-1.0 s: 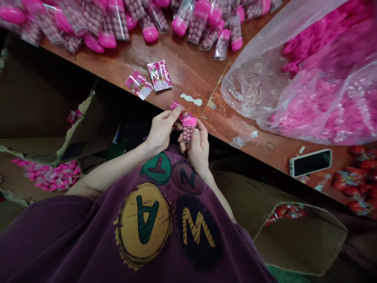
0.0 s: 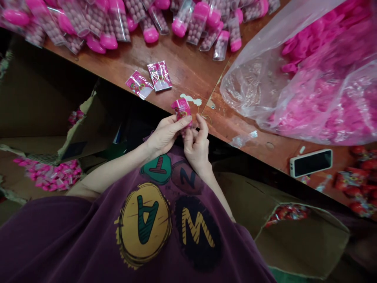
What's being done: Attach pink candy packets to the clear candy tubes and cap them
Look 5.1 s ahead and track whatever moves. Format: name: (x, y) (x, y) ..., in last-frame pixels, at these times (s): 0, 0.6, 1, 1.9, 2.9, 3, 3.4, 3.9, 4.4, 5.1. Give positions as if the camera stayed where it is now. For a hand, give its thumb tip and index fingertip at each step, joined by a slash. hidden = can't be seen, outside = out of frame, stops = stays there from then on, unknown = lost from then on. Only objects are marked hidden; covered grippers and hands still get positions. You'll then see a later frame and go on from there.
clear candy tube with pink cap: (186, 128) (187, 128) (187, 129) (183, 128) (184, 131) (183, 130) (185, 128) (185, 130) (182, 136) (183, 132)
pink printed wrapper packet: (182, 109) (185, 109) (186, 111) (179, 111) (181, 113) (181, 113) (185, 112) (182, 113) (175, 122) (177, 115)
left hand: (195, 115)/(190, 122) (194, 112)/(190, 122) (193, 113)/(189, 124) (186, 110)/(186, 122) (190, 115)/(188, 123) (188, 114)/(187, 122) (192, 117)/(189, 125) (180, 103)/(177, 107) (176, 110)/(170, 113) (183, 116)/(182, 125)
right hand: (188, 129)/(195, 115) (191, 125)/(195, 112) (193, 122)/(194, 112) (189, 124)/(190, 114) (190, 124)/(190, 115) (191, 123)/(190, 115) (190, 125)/(191, 114) (185, 128)/(188, 118) (185, 132)/(183, 123) (183, 133)/(188, 119)

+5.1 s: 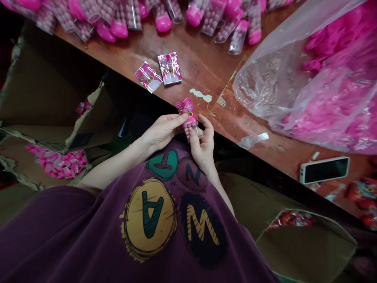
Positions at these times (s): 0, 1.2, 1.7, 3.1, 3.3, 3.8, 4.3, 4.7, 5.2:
clear candy tube with pink cap: hidden hidden hidden hidden hidden hidden (191, 57) (207, 88) (223, 89)
pink printed wrapper packet: (148, 77) (148, 77) (148, 77) (145, 73) (139, 75) (85, 51) (142, 31) (177, 62) (188, 65)
left hand: (192, 112)/(190, 121) (196, 122)/(192, 127) (194, 117)/(189, 126) (157, 76)/(157, 92) (154, 82)/(157, 90) (104, 57)/(108, 63) (163, 37)/(165, 58) (195, 64)/(190, 79) (201, 83)/(193, 91)
right hand: (191, 130)/(196, 115) (190, 128)/(194, 115) (184, 133)/(191, 117) outside outside outside (194, 55)/(214, 31) (207, 87)/(214, 80) (208, 94)/(216, 90)

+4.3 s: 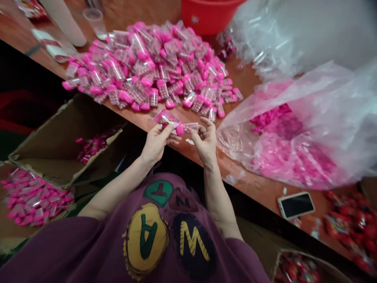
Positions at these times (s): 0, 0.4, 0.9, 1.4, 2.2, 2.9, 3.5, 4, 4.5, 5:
clear candy tube with pink cap: (188, 128) (198, 143) (207, 145) (199, 149) (208, 143) (196, 150) (200, 151) (186, 158) (182, 159) (180, 160)
pink printed wrapper packet: (167, 119) (183, 132) (190, 136) (189, 149) (176, 142) (181, 153) (172, 146) stops
left hand: (176, 123)/(174, 128) (191, 133)/(188, 138) (195, 143)/(190, 145) (194, 153)/(189, 156) (177, 140)/(174, 145) (187, 149)/(181, 155) (176, 142)/(173, 148) (176, 141)/(174, 148) (177, 142)/(173, 147) (180, 144)/(177, 148)
right hand: (190, 129)/(199, 118) (198, 143)/(201, 138) (198, 147)/(202, 144) (192, 151)/(193, 146) (199, 140)/(201, 144) (184, 147)/(188, 151) (198, 147)/(197, 152) (186, 156)/(182, 161) (183, 157)/(181, 164) (180, 157)/(179, 164)

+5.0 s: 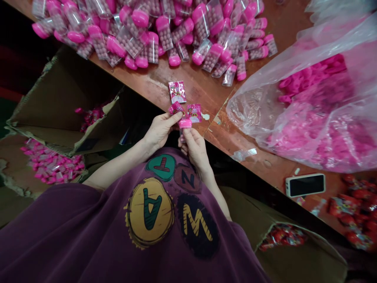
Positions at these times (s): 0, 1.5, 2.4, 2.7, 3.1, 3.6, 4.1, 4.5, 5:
clear candy tube with pink cap: (184, 131) (186, 133) (203, 127) (198, 134) (185, 140) (182, 141) (179, 141) (187, 143) (186, 137)
pink printed wrapper packet: (176, 111) (175, 111) (179, 117) (180, 116) (181, 116) (185, 121) (183, 117) stops
left hand: (185, 111)/(182, 116) (178, 115)/(180, 121) (184, 119)/(190, 126) (184, 118)/(187, 124) (187, 120)/(189, 129) (187, 126)/(184, 137) (185, 117)/(186, 125) (179, 114)/(183, 121) (180, 113)/(188, 120)
right hand: (184, 127)/(183, 136) (184, 133)/(189, 122) (202, 127)/(198, 125) (194, 137)/(189, 129) (182, 145)/(180, 137) (180, 144)/(182, 146) (177, 145)/(178, 145) (183, 142)/(180, 140) (185, 133)/(181, 136)

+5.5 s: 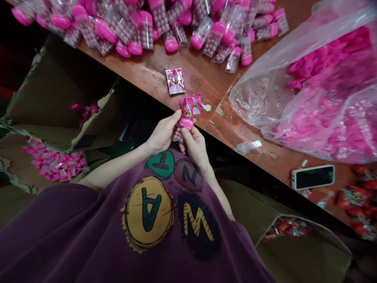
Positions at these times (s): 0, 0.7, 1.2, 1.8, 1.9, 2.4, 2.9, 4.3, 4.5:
clear candy tube with pink cap: (183, 130) (184, 126) (184, 128) (182, 125) (179, 122) (167, 112) hidden hidden hidden
pink printed wrapper packet: (186, 108) (179, 105) (181, 111) (178, 115) (177, 116) (166, 107) hidden hidden hidden
left hand: (185, 107)/(192, 119) (188, 112)/(187, 121) (190, 121)/(187, 126) (185, 117)/(184, 125) (183, 117)/(181, 125) (169, 109)/(172, 118) (88, 96)/(95, 94) unknown
right hand: (182, 126)/(179, 130) (184, 130)/(189, 120) (184, 130)/(192, 118) (183, 127)/(190, 119) (181, 125)/(187, 119) (169, 114)/(176, 111) (131, 56)/(131, 55) (123, 36)/(114, 20) (141, 50)/(145, 33)

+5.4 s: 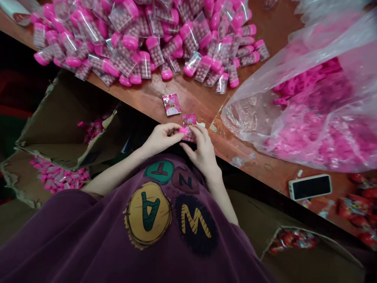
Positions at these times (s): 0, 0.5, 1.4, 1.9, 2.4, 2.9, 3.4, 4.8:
pink printed wrapper packet: (189, 120) (189, 120) (189, 120) (189, 120) (189, 120) (189, 120) (188, 123) (186, 134)
clear candy tube with pink cap: (187, 133) (203, 141) (187, 140) (185, 134) (190, 124) (210, 138) (205, 137) (206, 138)
left hand: (186, 134)/(186, 133) (188, 134)/(181, 145) (181, 129)/(179, 136) (182, 130)/(179, 137) (182, 133)/(181, 138) (186, 137)/(191, 132) (182, 131)/(184, 132) (192, 135)/(187, 142)
right hand: (183, 141)/(188, 125) (200, 139)/(197, 135) (185, 136)/(181, 132) (185, 132)/(181, 128) (190, 124)/(187, 121) (201, 134)/(201, 133) (196, 133)/(197, 132) (192, 134)/(198, 130)

